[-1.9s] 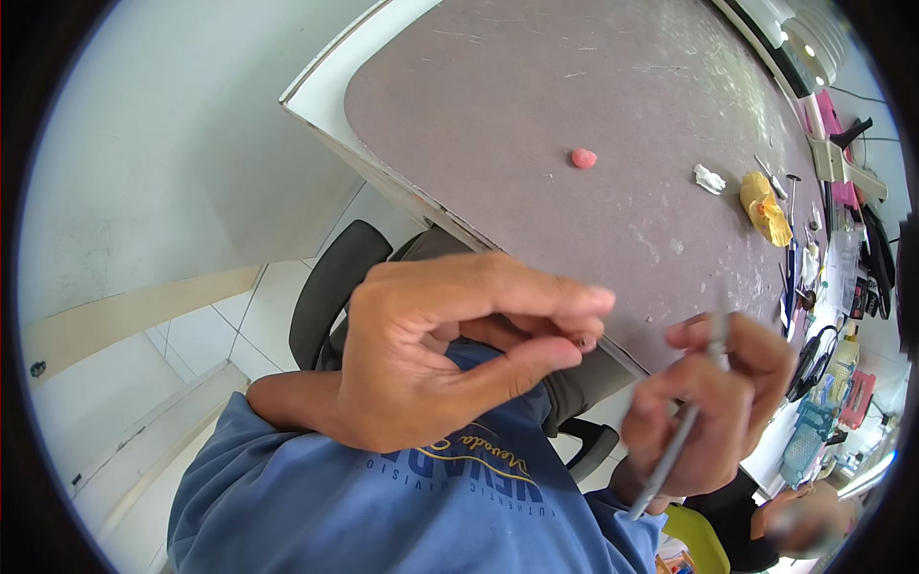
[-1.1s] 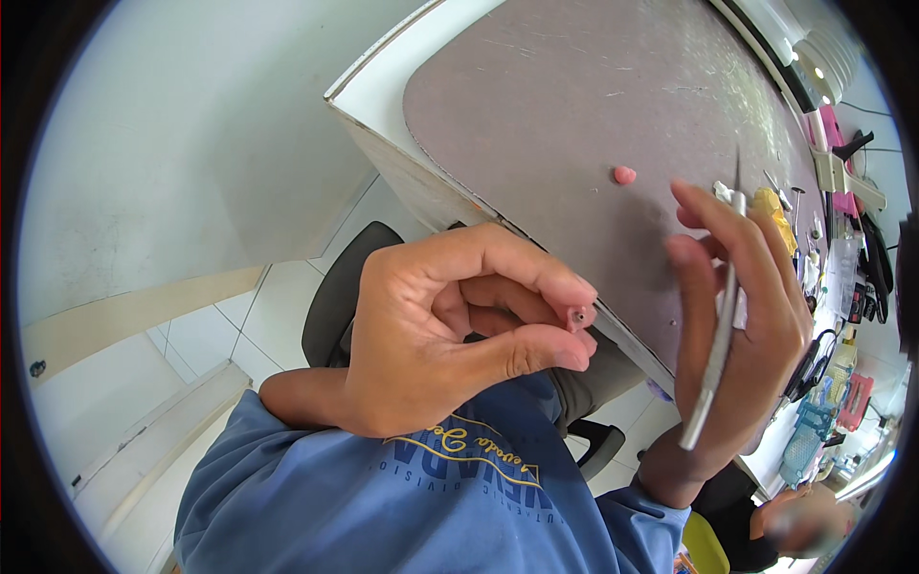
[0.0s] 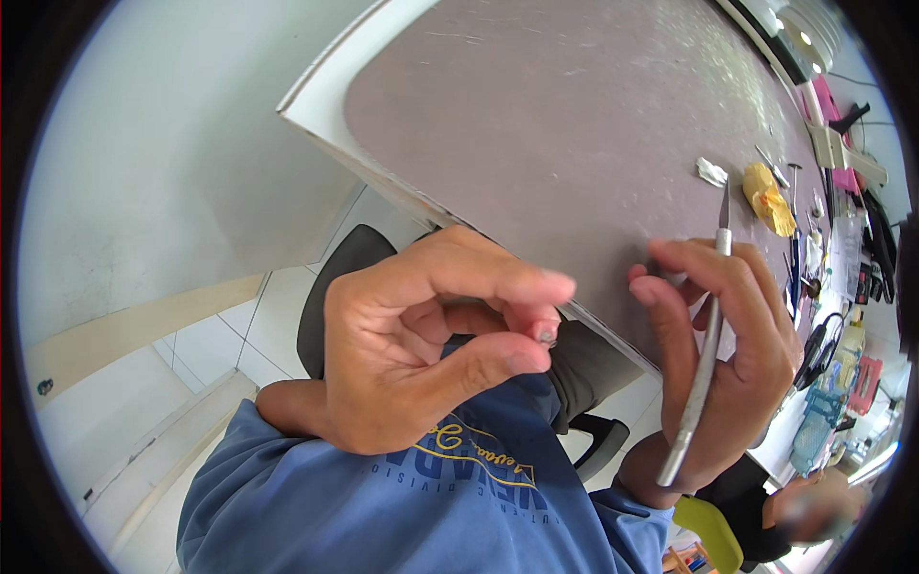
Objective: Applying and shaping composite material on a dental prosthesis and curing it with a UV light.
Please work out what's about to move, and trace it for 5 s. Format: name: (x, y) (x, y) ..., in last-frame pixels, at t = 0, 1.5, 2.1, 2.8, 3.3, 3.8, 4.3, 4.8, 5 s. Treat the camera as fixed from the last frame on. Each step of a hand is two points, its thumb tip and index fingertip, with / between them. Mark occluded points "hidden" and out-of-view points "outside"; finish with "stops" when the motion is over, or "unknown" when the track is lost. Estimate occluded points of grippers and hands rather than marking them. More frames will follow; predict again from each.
silver craft knife: (709, 344) (665, 386) (675, 416) (681, 412) (682, 410) (671, 445) (652, 432) (643, 432) (642, 430)
small pink and metal dental prosthesis: (546, 333) hidden (547, 362) (558, 370) (575, 356) (594, 343) (599, 339) stops
left hand: (546, 365)/(546, 292) (603, 313)/(620, 309) (567, 362)/(522, 343) (538, 381)/(564, 333) (558, 364)/(570, 333) (577, 359)/(589, 323) (576, 350)/(594, 319) stops
right hand: (660, 277)/(683, 257) (627, 366)/(663, 362) (651, 392)/(681, 389) (650, 389)/(676, 379) (651, 385)/(678, 380) (637, 455)/(704, 419) (620, 422)/(652, 402) (608, 426)/(639, 400) (601, 424)/(630, 401)

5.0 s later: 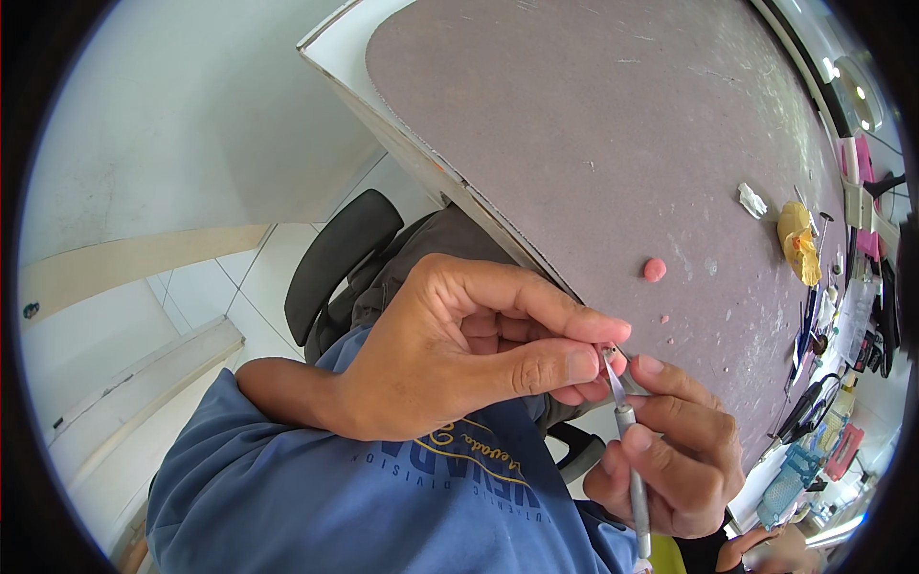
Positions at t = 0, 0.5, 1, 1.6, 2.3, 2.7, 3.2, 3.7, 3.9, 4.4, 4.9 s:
silver craft knife: (633, 462) (632, 462) (637, 459) (636, 464) (636, 464) (638, 466) (639, 466) (640, 467) (671, 471) (652, 484) (621, 466)
right hand: (591, 447)/(627, 428) (596, 448)/(632, 431) (605, 446)/(640, 428) (608, 456)/(642, 435) (609, 453)/(643, 430) (603, 462)/(636, 440) (598, 451)/(640, 442) (597, 462)/(640, 439) (645, 462)/(688, 441) (615, 472)/(657, 459) (590, 448)/(625, 440)

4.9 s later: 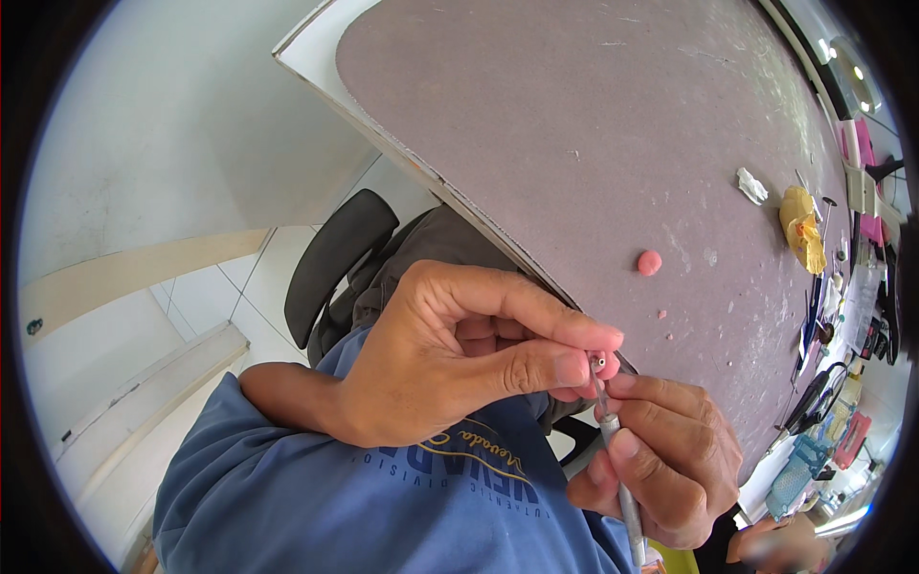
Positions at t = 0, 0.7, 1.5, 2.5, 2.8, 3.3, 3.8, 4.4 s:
left hand: (580, 362)/(600, 339) (588, 346)/(599, 328) (588, 350)/(602, 327) (581, 344)/(606, 324) (577, 350)/(601, 329) (575, 377)/(597, 346) stops

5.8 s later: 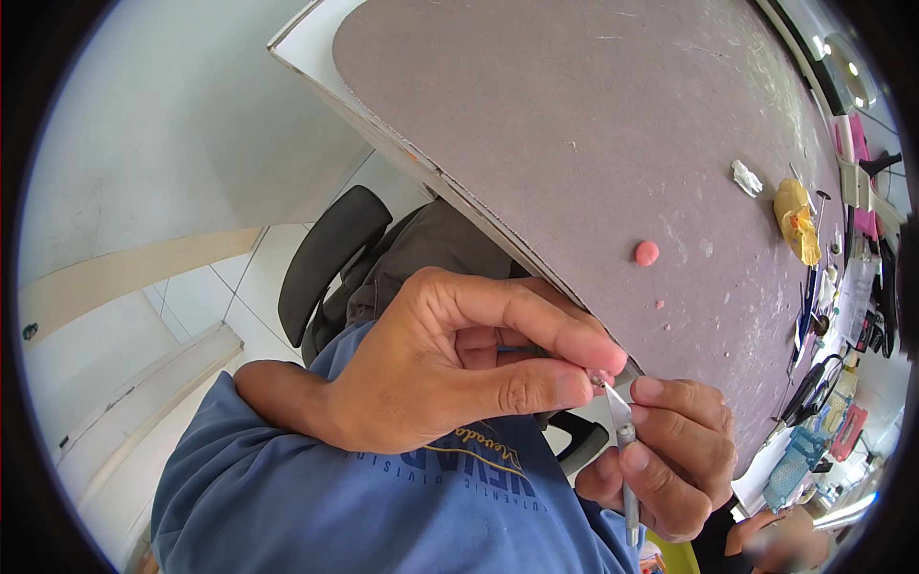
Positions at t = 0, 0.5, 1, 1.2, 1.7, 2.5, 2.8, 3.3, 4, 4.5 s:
left hand: (577, 391)/(599, 360) (575, 386)/(596, 362) (576, 385)/(599, 360) (582, 384)/(602, 356) (581, 384)/(601, 359) (575, 375)/(598, 350) (570, 374)/(592, 349) (572, 373)/(592, 349) stops

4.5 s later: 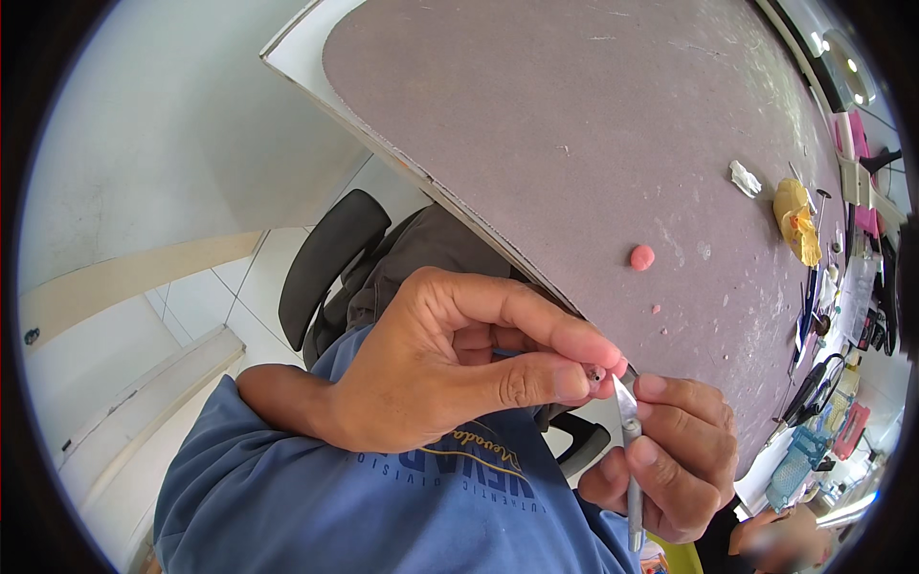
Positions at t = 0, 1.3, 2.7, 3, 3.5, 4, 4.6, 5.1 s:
silver craft knife: (633, 464) (631, 467) (662, 488) (652, 465) (626, 454) (637, 457) stops
small pink and metal dental prosthesis: (593, 375) (592, 377) hidden (602, 343) (600, 349) stops
left hand: (573, 382)/(594, 357) (573, 380)/(599, 359) (559, 430)/(561, 404) (568, 324)/(589, 305) (589, 331)/(611, 243) (557, 332)/(627, 214) (568, 332)/(632, 223) (562, 327)/(631, 217)
right hand: (579, 461)/(637, 443) (590, 453)/(630, 441) (626, 503)/(671, 479) (614, 459)/(664, 446) (581, 439)/(629, 431) (597, 441)/(642, 430) (598, 436)/(635, 429) (591, 445)/(635, 431)

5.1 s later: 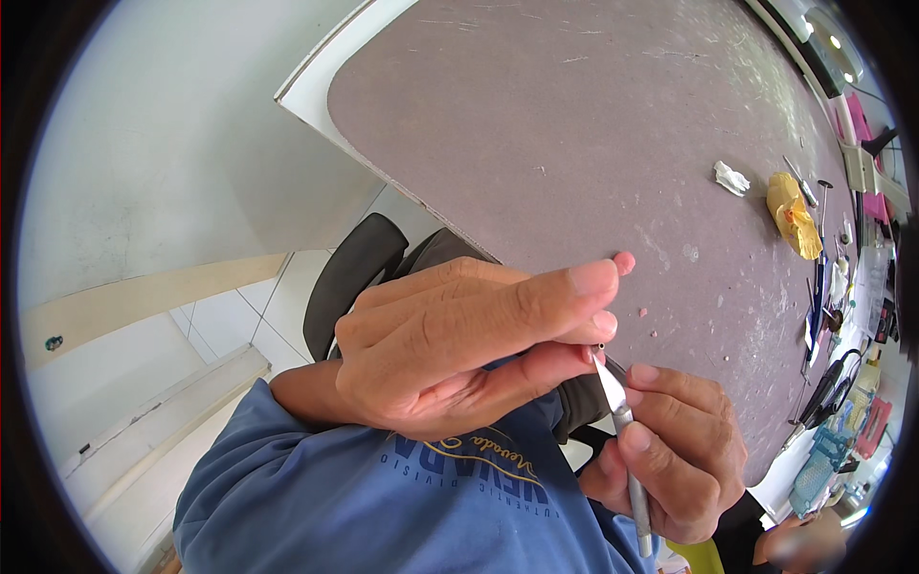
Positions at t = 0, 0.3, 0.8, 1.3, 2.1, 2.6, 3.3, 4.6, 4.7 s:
silver craft knife: (632, 456) (644, 459) (678, 476) (650, 486) (642, 476) (642, 475) (635, 468) (648, 475) (645, 473)
small pink and metal dental prosthesis: (593, 352) (599, 347) (598, 379) (607, 383) (604, 382) (604, 378) (598, 378) (606, 379) (610, 381)
left hand: (558, 334)/(597, 226) (560, 336)/(602, 233) (573, 374)/(600, 337) (580, 372)/(598, 358) (579, 377)/(597, 360) (587, 373)/(586, 356) (579, 387)/(579, 354) (579, 377)/(597, 357) (579, 378)/(602, 360)
right hand: (587, 446)/(627, 431) (610, 450)/(650, 430) (637, 482)/(693, 451) (621, 487)/(662, 470) (610, 465)/(644, 454) (612, 457)/(645, 452) (594, 455)/(639, 448) (609, 464)/(652, 457) (609, 459)/(649, 450)

